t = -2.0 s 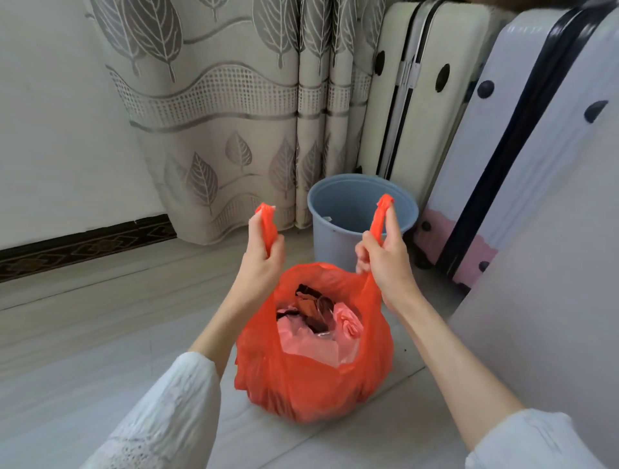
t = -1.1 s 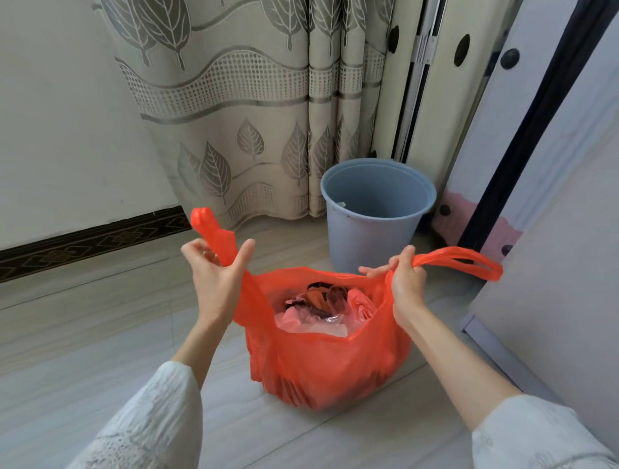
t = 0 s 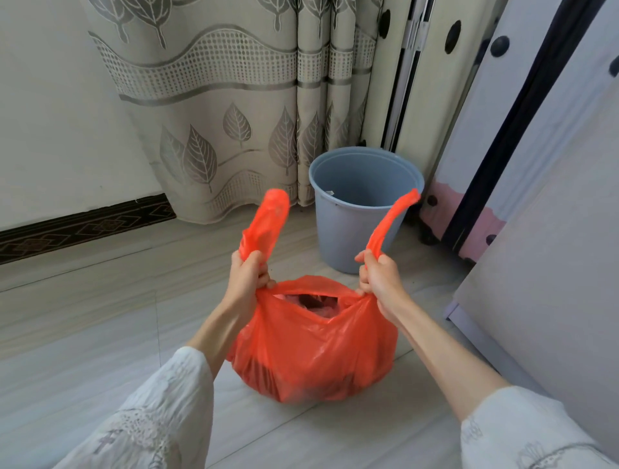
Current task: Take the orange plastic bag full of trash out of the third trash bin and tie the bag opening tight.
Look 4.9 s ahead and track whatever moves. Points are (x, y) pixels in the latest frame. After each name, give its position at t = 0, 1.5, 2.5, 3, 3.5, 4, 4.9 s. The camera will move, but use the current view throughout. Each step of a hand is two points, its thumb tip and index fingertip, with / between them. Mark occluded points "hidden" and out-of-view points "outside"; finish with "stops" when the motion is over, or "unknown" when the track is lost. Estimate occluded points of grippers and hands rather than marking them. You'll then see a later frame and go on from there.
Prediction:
orange plastic trash bag: (312, 340) (309, 368) (308, 359) (309, 354) (326, 352) (329, 383) (347, 378)
left hand: (267, 257)/(257, 258) (288, 304)/(286, 304) (292, 250)/(290, 249) (252, 248)/(267, 258) (210, 280)/(225, 295) (217, 266)/(236, 268) (338, 285)/(345, 315)
right hand: (363, 255)/(360, 260) (315, 294)/(315, 299) (319, 277)/(309, 266) (368, 250)/(357, 264) (420, 324)/(420, 311) (427, 288)/(400, 304) (407, 295)/(411, 294)

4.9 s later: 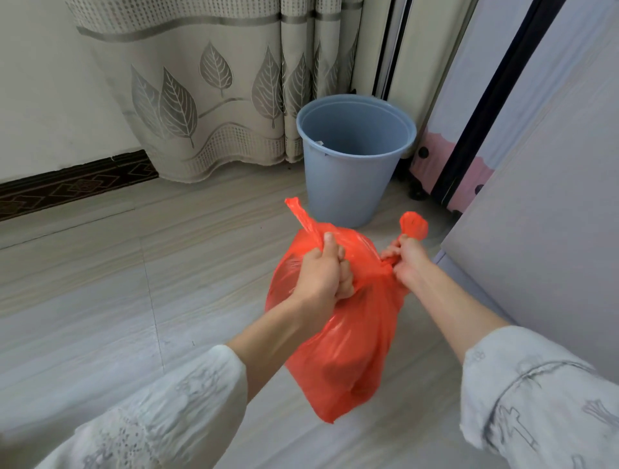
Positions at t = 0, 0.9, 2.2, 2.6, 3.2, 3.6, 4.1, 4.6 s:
orange plastic trash bag: (339, 319) (318, 330) (332, 330) (324, 337) (327, 331) (324, 332) stops
left hand: (330, 230)/(337, 258) (308, 191)/(315, 212) (311, 280)/(318, 284) (330, 295)/(334, 287) (323, 286)/(320, 292) (334, 276)/(332, 284) (317, 282)/(313, 276) (325, 283)/(318, 290)
right hand: (397, 243)/(401, 241) (304, 280)/(303, 278) (336, 287)/(341, 285) (333, 293)/(334, 291) (329, 287)/(329, 273) (338, 270)/(333, 263) (334, 286)/(324, 271) (338, 263)/(344, 268)

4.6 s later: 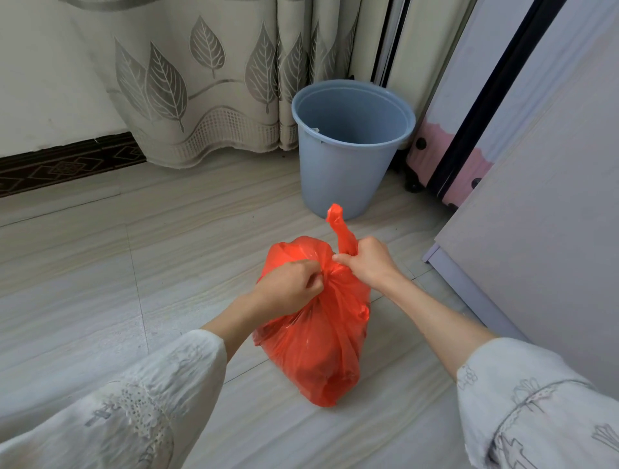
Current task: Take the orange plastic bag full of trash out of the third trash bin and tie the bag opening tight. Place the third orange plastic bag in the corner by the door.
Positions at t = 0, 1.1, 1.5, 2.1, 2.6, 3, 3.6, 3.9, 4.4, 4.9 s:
orange plastic trash bag: (314, 321) (312, 257) hidden hidden hidden hidden hidden hidden hidden hidden
left hand: (318, 274)/(311, 282) (301, 263)/(290, 257) unknown
right hand: (332, 254)/(338, 260) (358, 203)/(363, 211) unknown

